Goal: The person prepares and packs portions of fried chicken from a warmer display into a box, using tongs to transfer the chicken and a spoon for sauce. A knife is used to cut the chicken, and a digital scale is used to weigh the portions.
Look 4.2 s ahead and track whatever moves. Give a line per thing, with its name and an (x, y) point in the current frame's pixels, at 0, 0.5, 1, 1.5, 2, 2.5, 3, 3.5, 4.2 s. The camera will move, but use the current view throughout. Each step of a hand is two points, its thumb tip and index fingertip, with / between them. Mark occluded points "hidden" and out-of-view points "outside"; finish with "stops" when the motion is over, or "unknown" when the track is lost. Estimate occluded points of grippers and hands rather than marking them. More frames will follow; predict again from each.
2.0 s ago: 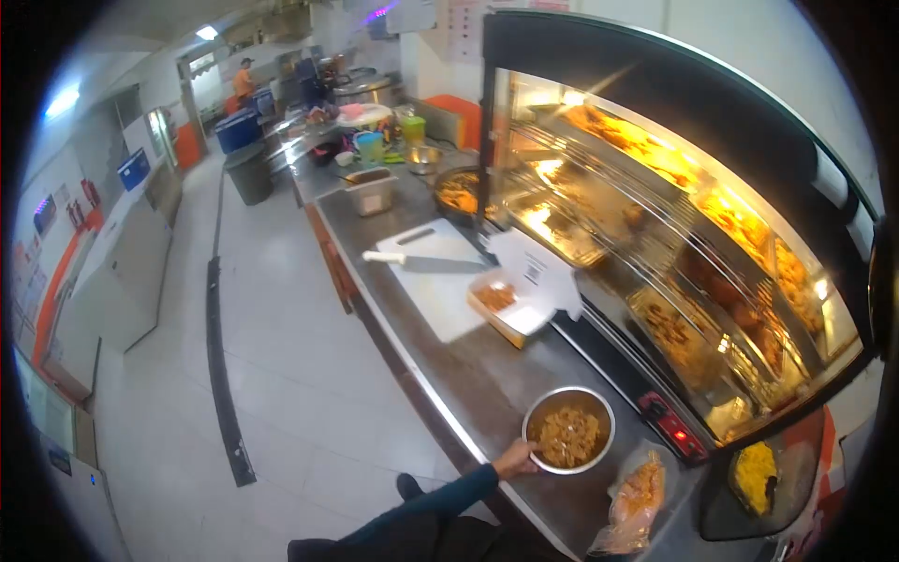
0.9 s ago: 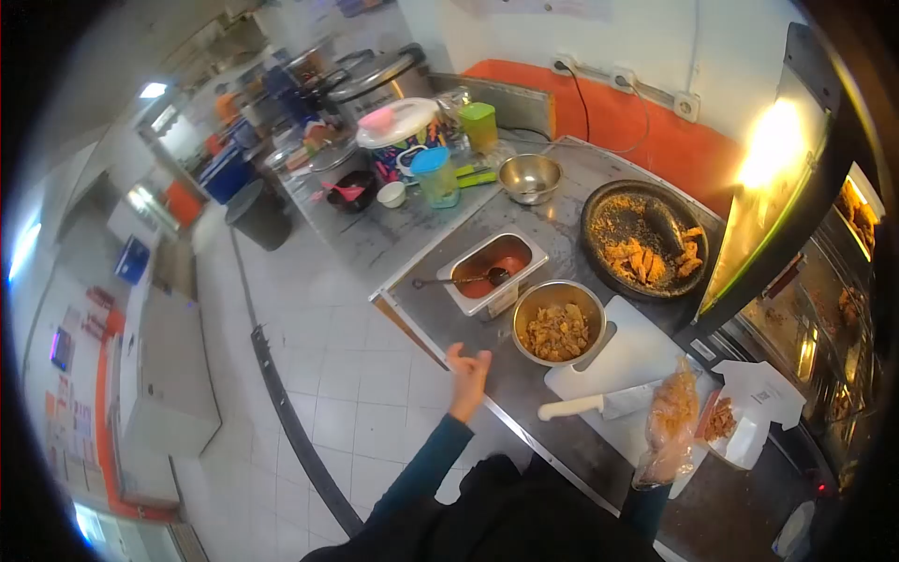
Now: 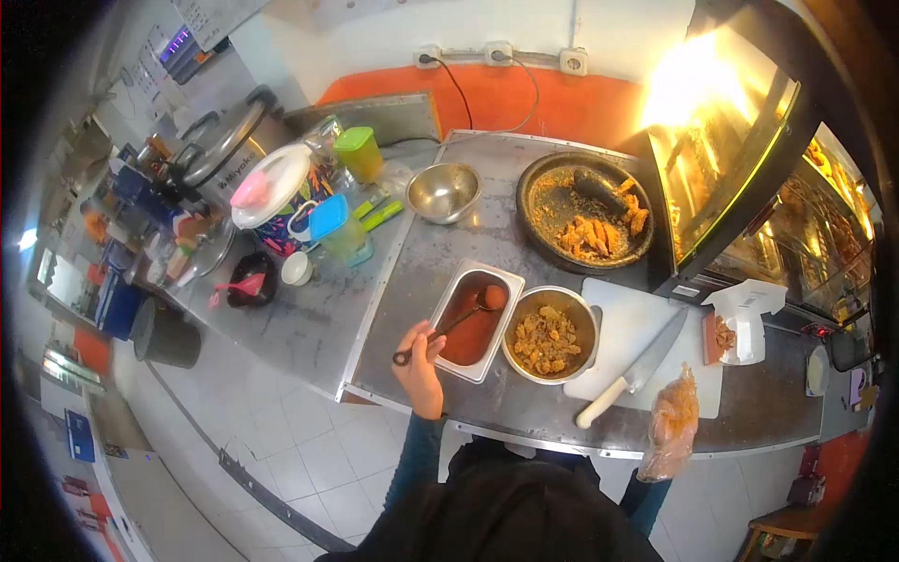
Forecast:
small sauce ladle: (455, 323) (433, 331) (542, 355) (547, 354) (509, 355) (471, 332) (437, 330) (429, 332) (537, 360)
left hand: (419, 336)/(423, 323) (399, 368)/(397, 353) (527, 399)/(531, 387) (534, 401)/(543, 392) (477, 380)/(478, 371) (468, 340)/(473, 327) (404, 364)/(402, 350) (396, 370)/(392, 357) (524, 400)/(527, 387)
right hand: (692, 392)/(687, 364) (702, 380)/(694, 357) (705, 386)/(698, 364) (710, 393)/(705, 372) (700, 379)/(692, 357) (692, 375)/(686, 355) (690, 375)/(684, 356) (682, 366)/(675, 351) (693, 383)/(686, 366)

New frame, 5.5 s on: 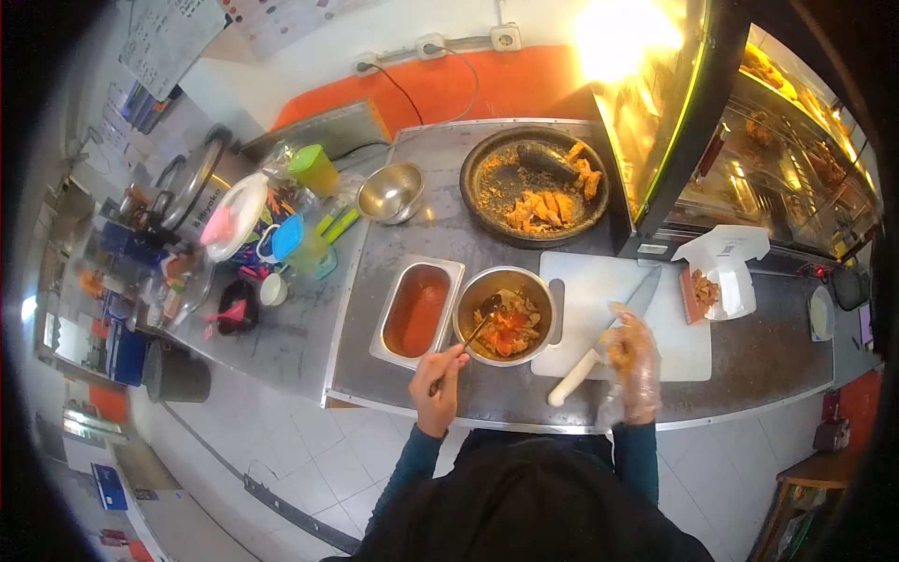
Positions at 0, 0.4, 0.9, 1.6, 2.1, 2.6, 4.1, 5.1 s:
small sauce ladle: (472, 336) (465, 341) (465, 344) (396, 347) stops
left hand: (456, 361)/(462, 349) (441, 357)/(451, 348) (442, 371)/(451, 365) (405, 380)/(355, 366) (462, 387)/(446, 369) (469, 369)/(466, 355) (459, 375)/(462, 364) (454, 382)/(457, 372)
right hand: (636, 325)/(629, 309) (532, 331)/(525, 317) (506, 332)/(510, 332) (495, 334)/(480, 305) (496, 344)/(477, 300) (505, 325)/(479, 314) (512, 314)/(505, 297) (502, 300)/(501, 292)

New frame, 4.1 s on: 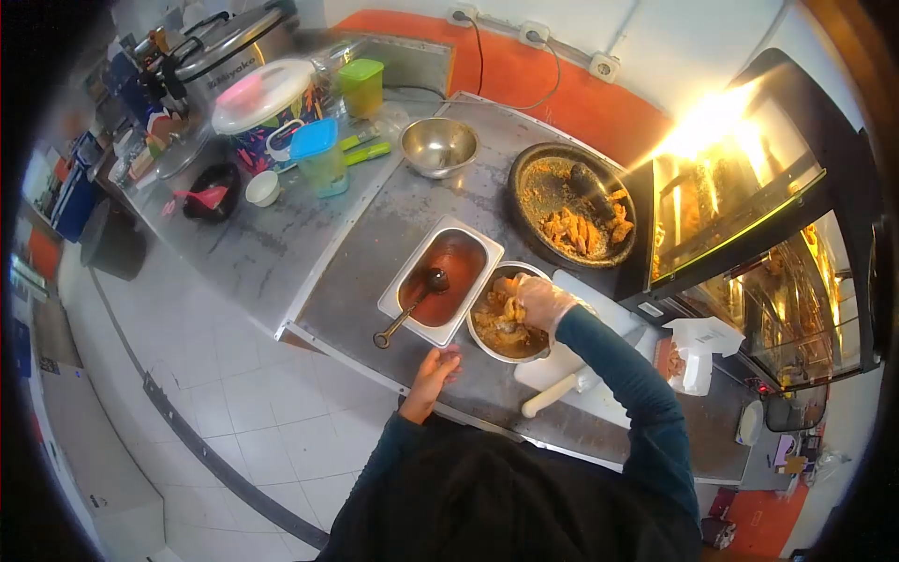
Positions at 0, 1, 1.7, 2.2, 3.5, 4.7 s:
left hand: (456, 358)/(458, 347) (448, 364)/(450, 354) (512, 373)/(500, 352) (548, 369)/(536, 370) (526, 364)/(515, 365) (509, 370)/(498, 369)
right hand: (523, 316)/(521, 298) (520, 300)/(519, 292) (494, 309)/(502, 296) (505, 324)/(530, 284) (517, 319)/(522, 308) (505, 301)/(503, 289)

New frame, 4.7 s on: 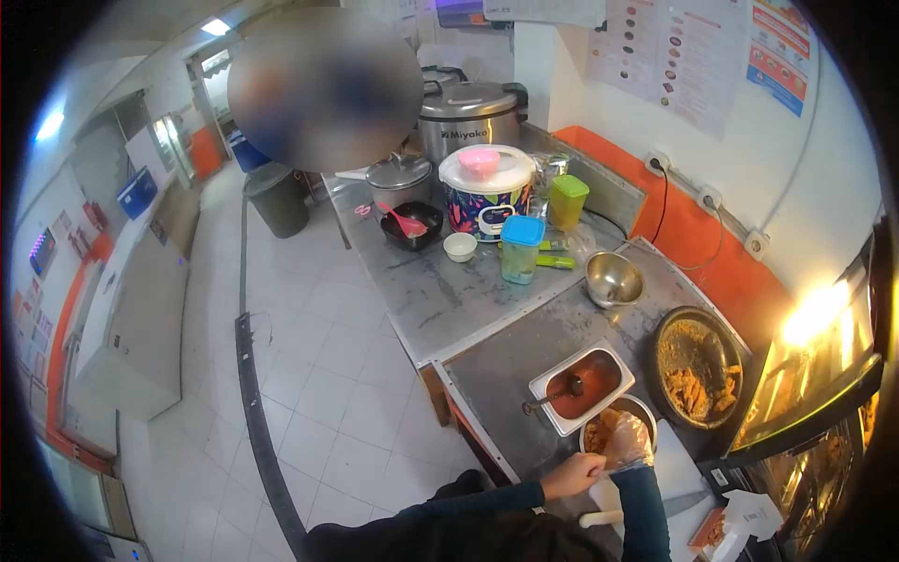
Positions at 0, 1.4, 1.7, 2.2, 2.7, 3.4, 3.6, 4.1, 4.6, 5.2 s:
left hand: (597, 474)/(590, 470) (601, 485)/(592, 480) (612, 475)/(601, 480) (616, 472)/(602, 478) (599, 477)/(591, 477) (605, 493)/(599, 488) (600, 478)/(593, 475) (614, 492)/(608, 488) (603, 476)/(597, 472) (597, 485)/(591, 482)
right hand: (616, 424)/(619, 414) (595, 421)/(609, 392) (575, 379)/(581, 347) (560, 374)/(564, 344) (597, 428)/(610, 404) (621, 438)/(623, 418) (610, 437)/(613, 411) (611, 446)/(625, 417) (618, 438)/(624, 416) (604, 434)/(608, 422)

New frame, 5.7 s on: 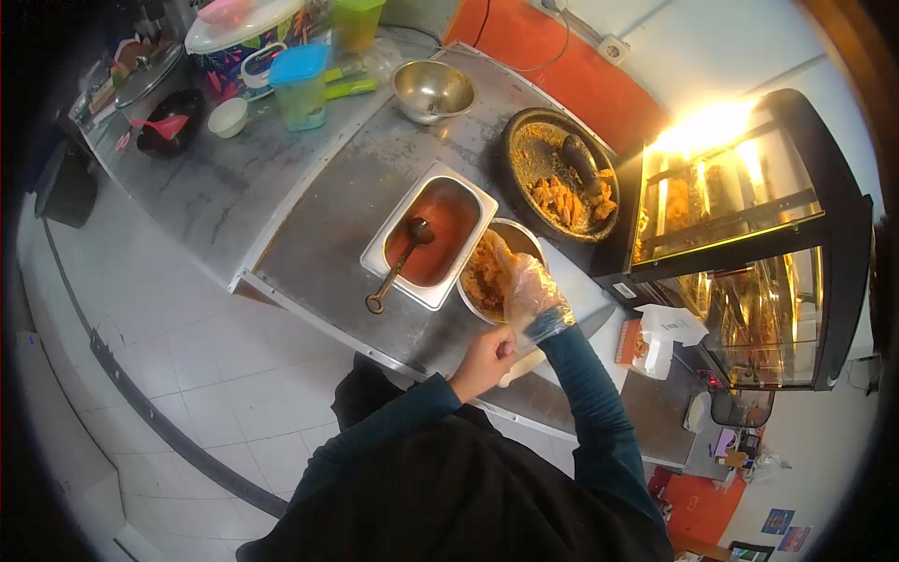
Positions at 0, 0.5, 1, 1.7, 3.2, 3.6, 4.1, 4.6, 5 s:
left hand: (512, 352)/(502, 351) (500, 333)/(493, 331) (517, 344)/(510, 343) (521, 350)/(515, 348) (511, 342)/(503, 342) (526, 358)/(516, 356) (520, 337)/(511, 336) (512, 340)/(503, 341) (537, 350)/(529, 348)
right hand: (501, 278)/(496, 246) (489, 262)/(484, 244) (508, 270)/(510, 247) (503, 271)/(501, 267) (492, 278)/(483, 248) (481, 269)/(482, 245) (509, 259)/(498, 250) (490, 279)/(475, 248) (497, 276)/(512, 244)

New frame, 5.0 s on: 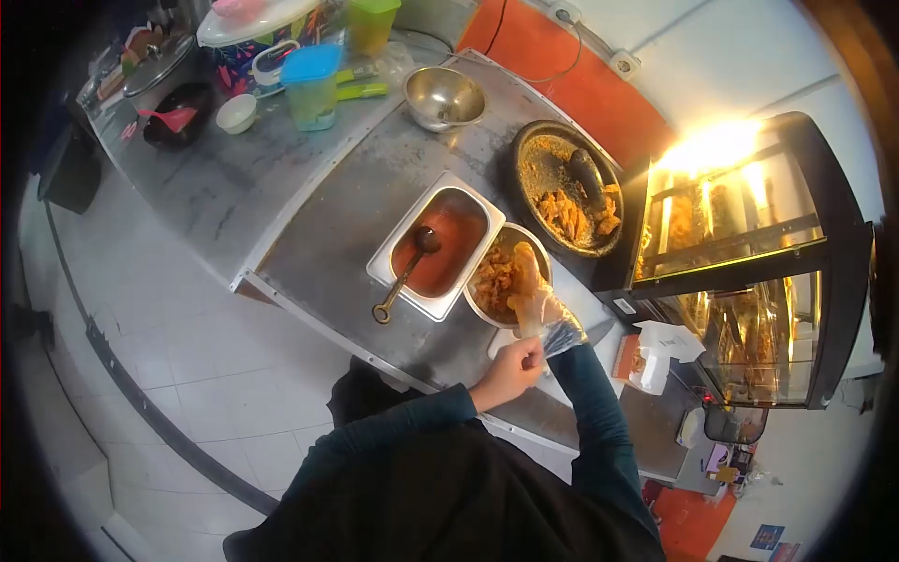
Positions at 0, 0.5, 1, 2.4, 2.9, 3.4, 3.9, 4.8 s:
portion of fried chicken pieces: (496, 282) (491, 283) (495, 280) (553, 281) (610, 306) (677, 379) (663, 376) (654, 371)
left hand: (537, 364)/(530, 362) (518, 360)/(511, 355) (486, 296)/(466, 275) (448, 313)/(449, 304) (442, 309)/(448, 307) (428, 306)/(433, 304) stops
right hand: (501, 288)/(516, 257) (508, 295)/(478, 256) (482, 295)/(488, 262) (576, 276)/(560, 256) (628, 300)/(621, 283) (689, 372)/(685, 370) (672, 385)/(673, 378) (661, 373)/(668, 368)

